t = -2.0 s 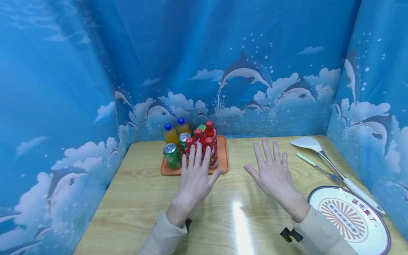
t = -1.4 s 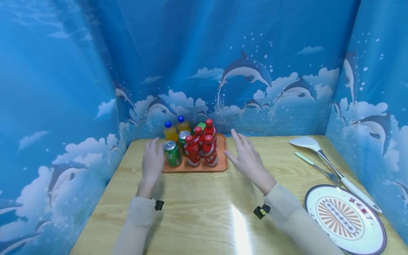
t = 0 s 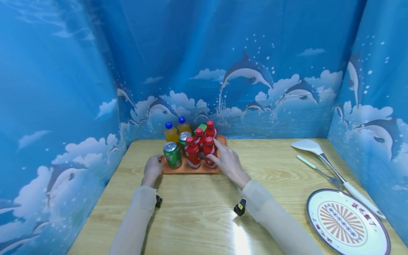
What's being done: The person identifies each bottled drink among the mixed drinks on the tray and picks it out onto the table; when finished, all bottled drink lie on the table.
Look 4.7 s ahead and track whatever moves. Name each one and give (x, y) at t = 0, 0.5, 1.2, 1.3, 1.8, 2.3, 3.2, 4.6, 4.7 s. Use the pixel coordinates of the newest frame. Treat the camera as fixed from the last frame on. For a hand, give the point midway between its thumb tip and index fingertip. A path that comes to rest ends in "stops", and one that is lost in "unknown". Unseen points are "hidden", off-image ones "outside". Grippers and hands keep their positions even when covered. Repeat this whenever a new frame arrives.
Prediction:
red drink bottle: (210, 153) (210, 153) (215, 146) (217, 145) (223, 140) (230, 136) (238, 134) stops
right hand: (210, 147) (209, 148) (215, 141) (217, 140) (225, 135) (234, 130) (243, 128) (243, 120) (240, 119)

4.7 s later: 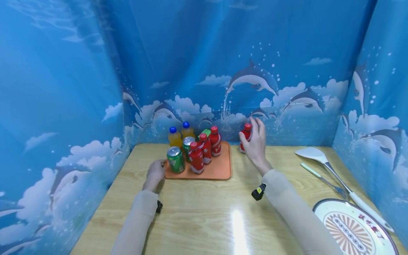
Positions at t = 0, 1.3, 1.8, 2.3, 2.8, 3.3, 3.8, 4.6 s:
red drink bottle: (215, 142) (216, 141) (217, 139) (217, 136) (217, 135) (222, 134) (237, 134) (260, 133)
right hand: (245, 125) (215, 136) (217, 135) (218, 132) (218, 130) (225, 128) (239, 128) (262, 127)

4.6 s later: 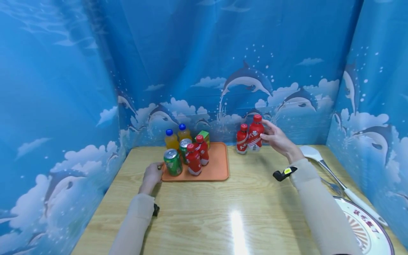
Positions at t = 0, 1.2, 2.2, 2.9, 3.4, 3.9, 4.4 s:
right hand: (258, 127) (262, 132) (261, 124) (221, 129) (205, 141) (201, 145) (202, 144)

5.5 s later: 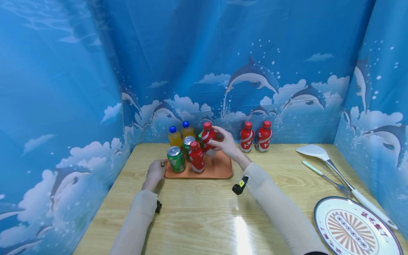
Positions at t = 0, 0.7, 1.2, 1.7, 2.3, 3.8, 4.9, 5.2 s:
red drink bottle: (209, 139) (215, 138) (227, 137) (253, 134) (276, 134) (285, 138) stops
right hand: (209, 134) (218, 132) (230, 130) (255, 126) (278, 127) (286, 132) (274, 121) (247, 128)

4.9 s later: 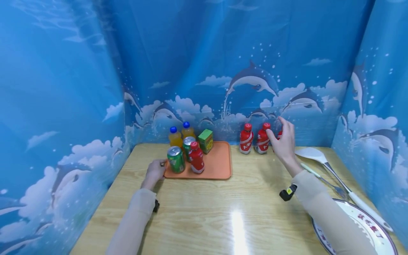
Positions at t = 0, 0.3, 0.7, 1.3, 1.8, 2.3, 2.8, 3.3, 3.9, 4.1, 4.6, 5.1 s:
red drink bottle: (197, 158) (197, 158) (197, 158) (197, 158) (196, 158) (197, 157) (196, 156) (198, 155) (200, 151) (201, 149) (211, 145) (229, 143)
right hand: (273, 123) (247, 129) (210, 141) (196, 151) (195, 152) (196, 152) (196, 151) (199, 148) (201, 145) (204, 142) (213, 137) (230, 137)

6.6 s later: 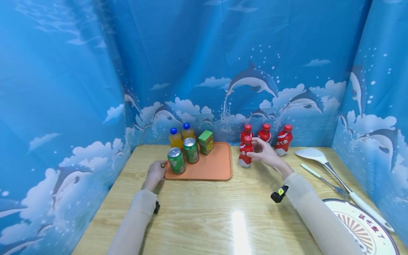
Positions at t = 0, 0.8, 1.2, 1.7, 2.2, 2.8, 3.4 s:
right hand: (248, 146) (247, 139) (221, 138) (197, 135) (190, 131) (186, 131) (186, 132)

